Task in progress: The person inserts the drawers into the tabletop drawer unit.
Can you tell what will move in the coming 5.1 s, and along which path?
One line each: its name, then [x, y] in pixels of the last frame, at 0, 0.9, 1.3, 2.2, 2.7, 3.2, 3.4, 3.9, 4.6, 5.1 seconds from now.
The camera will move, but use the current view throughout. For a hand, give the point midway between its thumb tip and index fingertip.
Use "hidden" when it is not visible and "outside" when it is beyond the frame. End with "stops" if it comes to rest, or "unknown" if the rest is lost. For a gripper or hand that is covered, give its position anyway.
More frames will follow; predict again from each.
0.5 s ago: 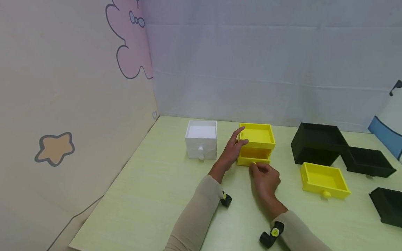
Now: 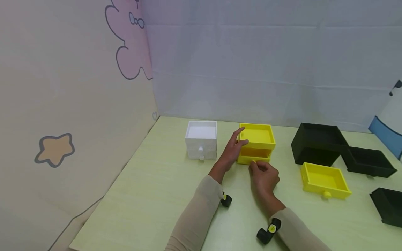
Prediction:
yellow drawer with knob: [325, 181] [325, 181] [325, 181] [325, 181] [325, 180] [325, 180] [325, 180] [325, 182] [314, 180] [301, 177]
right hand: [252, 162] [254, 162] [273, 171] [336, 200] [330, 195] [329, 194] [328, 195] [325, 194] [315, 192] [301, 189]

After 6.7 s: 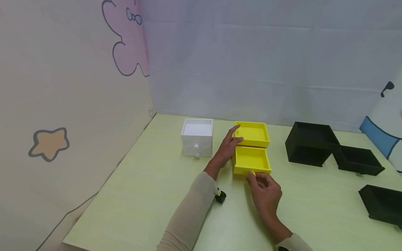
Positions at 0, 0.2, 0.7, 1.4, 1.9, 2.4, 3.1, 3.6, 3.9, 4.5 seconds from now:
right hand: [250, 174] [250, 173] [249, 172] [251, 171] [251, 170] [250, 168] [251, 165] [250, 163] [249, 161] [249, 159]

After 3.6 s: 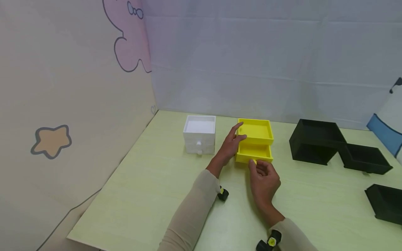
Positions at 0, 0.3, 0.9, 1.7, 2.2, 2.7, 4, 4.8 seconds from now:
right hand: [253, 161] [253, 159] [253, 157] [253, 155] [253, 154] [253, 154] [253, 150] [253, 148]

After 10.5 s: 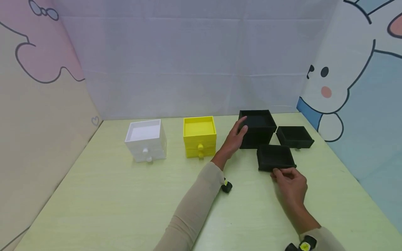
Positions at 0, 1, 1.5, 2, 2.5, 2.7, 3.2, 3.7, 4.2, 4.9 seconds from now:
black drawer with knob: [276, 158] [263, 156] [261, 154] [258, 152] stops
right hand: [276, 171] [264, 168] [261, 166] [258, 163] [259, 162] [259, 162] [259, 161] [259, 160] stops

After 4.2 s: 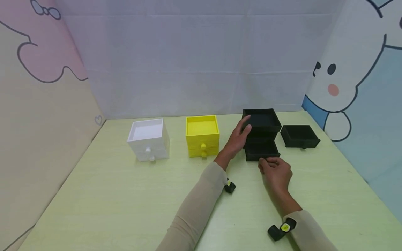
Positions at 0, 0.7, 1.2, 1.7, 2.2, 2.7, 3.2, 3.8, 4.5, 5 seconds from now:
black drawer with knob: [261, 151] [262, 150] [261, 148] [261, 148] [261, 147] [260, 147] [261, 147] [260, 145] stops
right hand: [262, 160] [262, 157] [261, 156] [261, 155] [261, 153] [260, 152] [261, 152] [261, 149] [260, 145] [260, 144]

